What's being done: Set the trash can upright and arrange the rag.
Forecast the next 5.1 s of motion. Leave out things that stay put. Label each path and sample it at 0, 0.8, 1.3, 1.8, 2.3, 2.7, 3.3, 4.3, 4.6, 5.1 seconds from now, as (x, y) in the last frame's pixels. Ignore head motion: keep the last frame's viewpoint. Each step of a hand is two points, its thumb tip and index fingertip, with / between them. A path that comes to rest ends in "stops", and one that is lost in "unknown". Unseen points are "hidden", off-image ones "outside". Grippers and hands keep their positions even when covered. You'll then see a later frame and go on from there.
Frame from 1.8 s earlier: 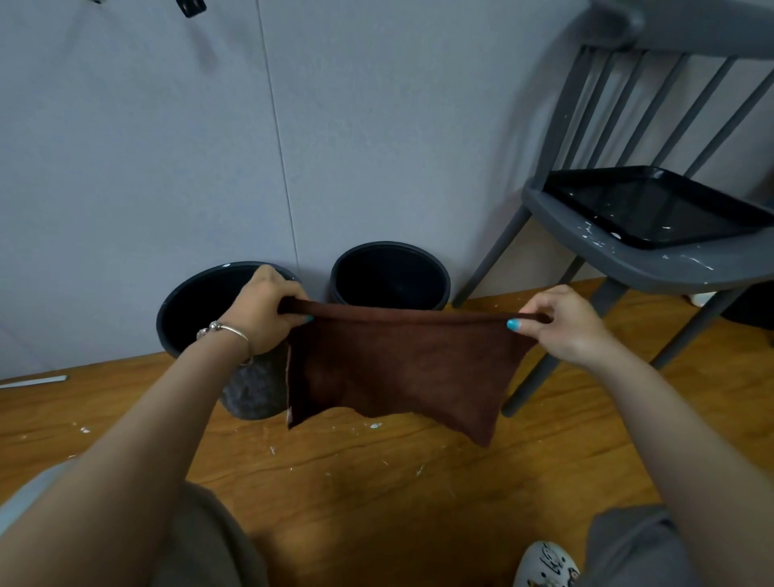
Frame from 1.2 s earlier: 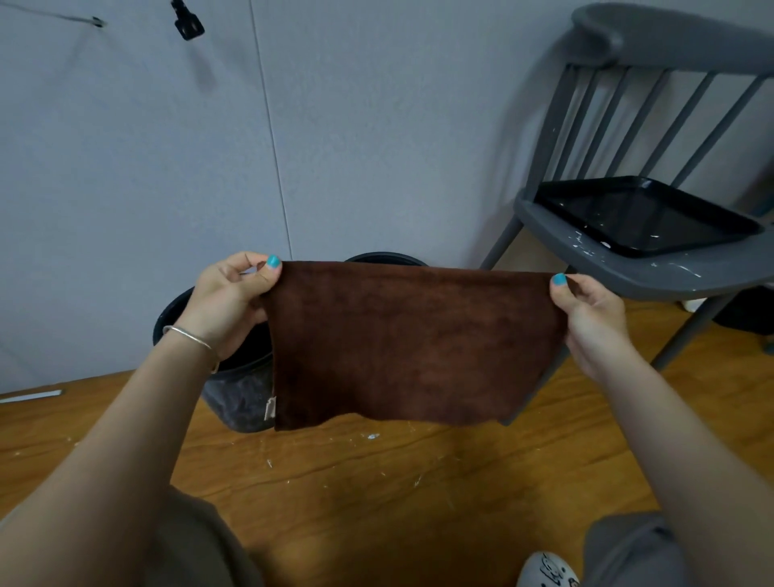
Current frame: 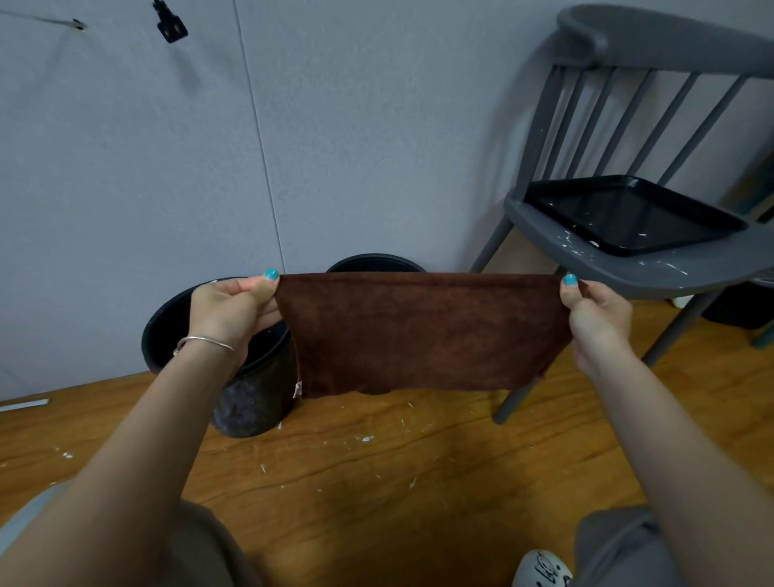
brown rag: (421, 332) (423, 373) (391, 356) (378, 352) (380, 359) (379, 347) (393, 355) (373, 372) (392, 339) (396, 345)
left hand: (275, 278)/(278, 285) (330, 308)/(345, 316) (397, 285)/(398, 288) (365, 285)/(379, 276) (365, 284)/(381, 276) (355, 278)/(368, 272) (351, 301)/(358, 298) (347, 297)/(356, 290) (338, 290)/(345, 283) (343, 291)/(345, 298)
right hand: (561, 282)/(561, 278) (493, 305)/(498, 308) (408, 283)/(390, 293) (414, 328)/(418, 297) (413, 356)/(419, 338) (426, 361)/(426, 338) (449, 334)/(464, 326) (453, 367)/(452, 363) (461, 330)/(467, 320) (462, 300)/(452, 301)

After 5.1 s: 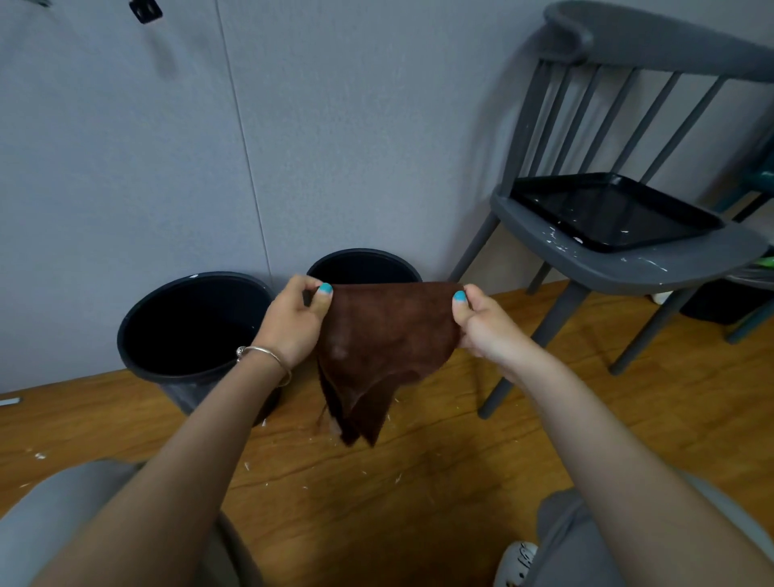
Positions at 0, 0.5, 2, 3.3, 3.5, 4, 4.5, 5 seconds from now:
brown rag: (381, 341) (386, 340) (397, 341) (410, 323) (401, 318) (415, 348) (394, 365) (405, 387)
black trash can with white smears: (200, 343) (200, 343) (200, 343) (200, 343) (200, 343) (200, 343) (205, 347) (238, 358)
left hand: (326, 286)/(329, 293) (338, 308)/(343, 273) (349, 318)/(348, 312) (404, 301)/(400, 289) (396, 294)/(386, 289) (360, 363)/(370, 331) (255, 361)/(245, 335) (242, 322)/(240, 319)
right hand: (447, 296)/(437, 296) (447, 311)/(448, 268) (440, 308)/(449, 295) (425, 268)/(432, 252) (409, 274)/(430, 233) (399, 317)/(410, 296) (365, 362)/(377, 332) (376, 380)/(386, 350)

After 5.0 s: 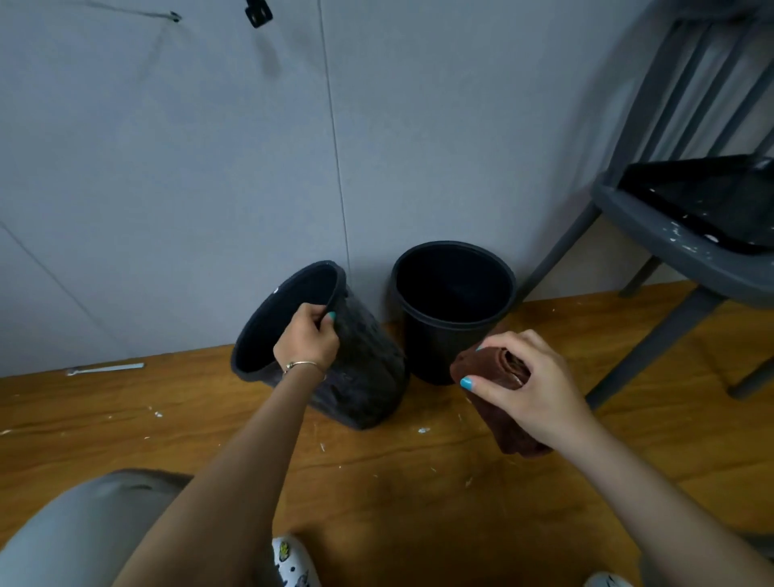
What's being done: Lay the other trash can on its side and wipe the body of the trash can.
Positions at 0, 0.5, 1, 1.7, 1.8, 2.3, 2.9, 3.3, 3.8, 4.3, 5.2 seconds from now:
brown rag: (496, 393) (539, 500) (497, 547) (444, 497) (464, 485) (445, 497) (495, 496) (498, 497) (527, 516) (507, 514) (558, 505)
black trash can with white smears: (327, 347) (448, 494) (477, 513) (455, 498) (454, 499) (457, 496) (461, 504) stops
left hand: (329, 312)/(326, 309) (370, 451)/(366, 444) (411, 468)/(400, 437) (399, 457)/(401, 428) (400, 458)/(401, 427) (400, 460)/(404, 432) (403, 463)/(408, 433) (406, 462)/(407, 430) (419, 462)/(407, 429) (453, 488)/(410, 424) (454, 486)/(410, 424)
right hand: (464, 383)/(476, 352) (510, 471)/(531, 449) (477, 527)/(487, 502) (427, 504)/(435, 476) (450, 482)/(463, 461) (428, 504)/(441, 480) (484, 500)/(496, 483) (487, 500)/(502, 490) (511, 508)/(528, 504) (489, 514)/(502, 499) (542, 490)/(561, 496)

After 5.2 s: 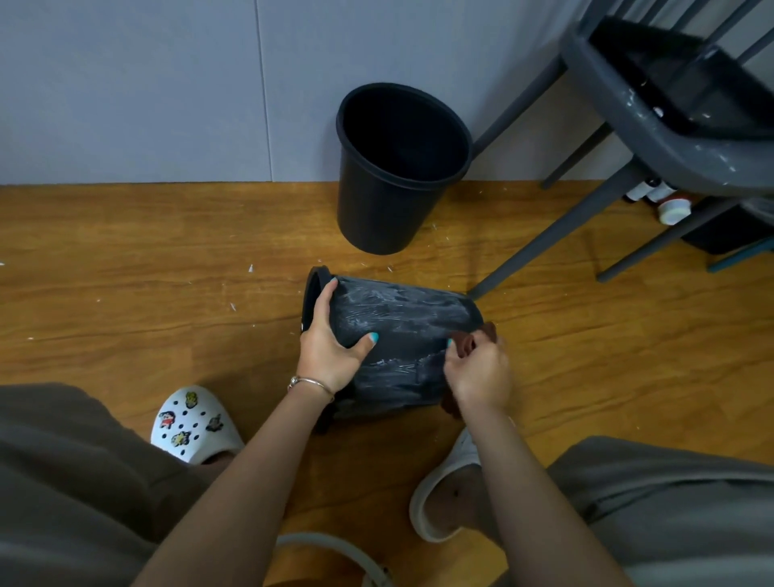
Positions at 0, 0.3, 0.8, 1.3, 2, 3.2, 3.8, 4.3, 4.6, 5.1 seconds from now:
brown rag: (464, 351) (476, 354) (464, 362) (447, 367) (481, 345) (497, 343) (447, 344) (466, 345) (450, 349) (465, 347)
left hand: (376, 334)/(336, 277) (374, 335)/(334, 276) (374, 337)/(336, 276) (370, 333)/(335, 272) (371, 334)/(330, 271) (332, 293)/(322, 269) (329, 296)/(321, 268) (336, 302)/(327, 272) stops
right hand: (454, 340)/(468, 344) (459, 343)/(471, 344) (450, 352)/(465, 353) (436, 360)/(448, 357) (466, 331)/(481, 334) (486, 331)/(498, 331) (433, 343)/(442, 335) (454, 336)/(465, 332) (440, 346)/(450, 338) (457, 343)/(467, 339)

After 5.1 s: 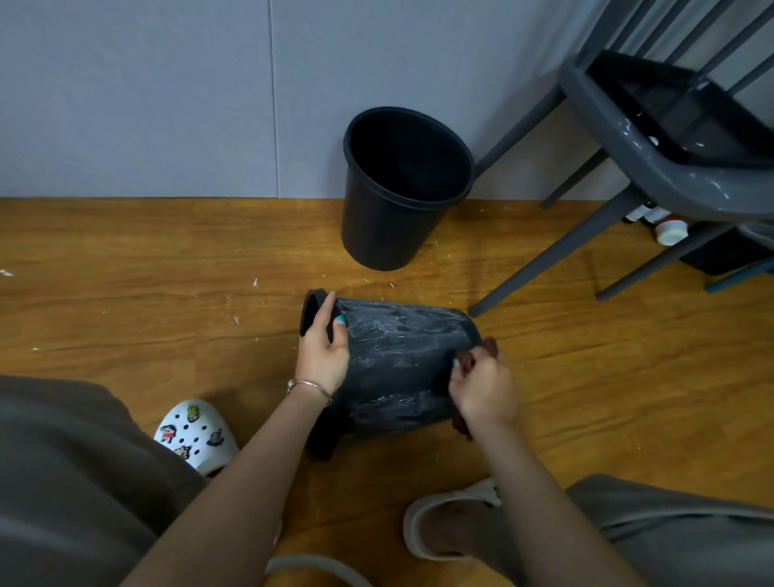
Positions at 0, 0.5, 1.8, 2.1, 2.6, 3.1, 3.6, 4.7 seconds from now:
brown rag: (467, 366) (420, 362) (353, 332) (356, 329) (365, 342) (366, 347) (361, 343) (361, 385)
left hand: (339, 319)/(332, 288) (340, 316)/(330, 289) (329, 320)/(318, 300) (329, 318)/(318, 297) (331, 315)/(321, 294) (330, 313)/(319, 294) (328, 324)/(319, 301) (326, 314)/(318, 291)
right hand: (459, 361)/(469, 357) (404, 360)/(418, 354) (352, 346)/(349, 329) (353, 350)/(353, 318) (369, 341)/(348, 320) (351, 345)/(351, 316) (343, 332)/(344, 316) (344, 388)/(343, 365)

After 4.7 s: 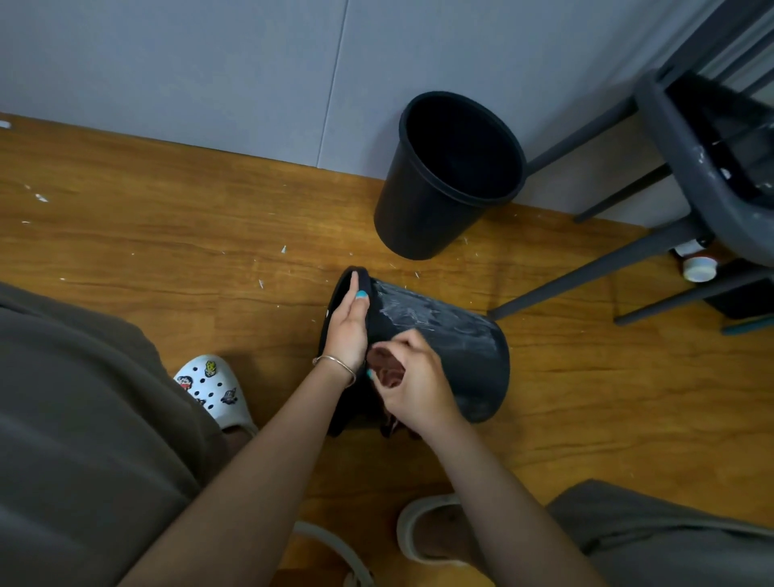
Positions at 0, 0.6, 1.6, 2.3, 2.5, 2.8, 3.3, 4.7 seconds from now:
brown rag: (387, 369) (396, 349) (431, 358) (454, 377) (417, 381) (430, 374) (440, 383) (509, 386)
black trash can with white smears: (417, 353) (419, 358) (419, 368) (426, 374) stops
right hand: (370, 370)/(371, 346) (381, 350)/(389, 317) (420, 354)/(440, 344) (447, 375)/(470, 362) (404, 389)/(420, 360) (414, 381)/(439, 359) (430, 386)/(449, 358) (505, 371)/(521, 375)

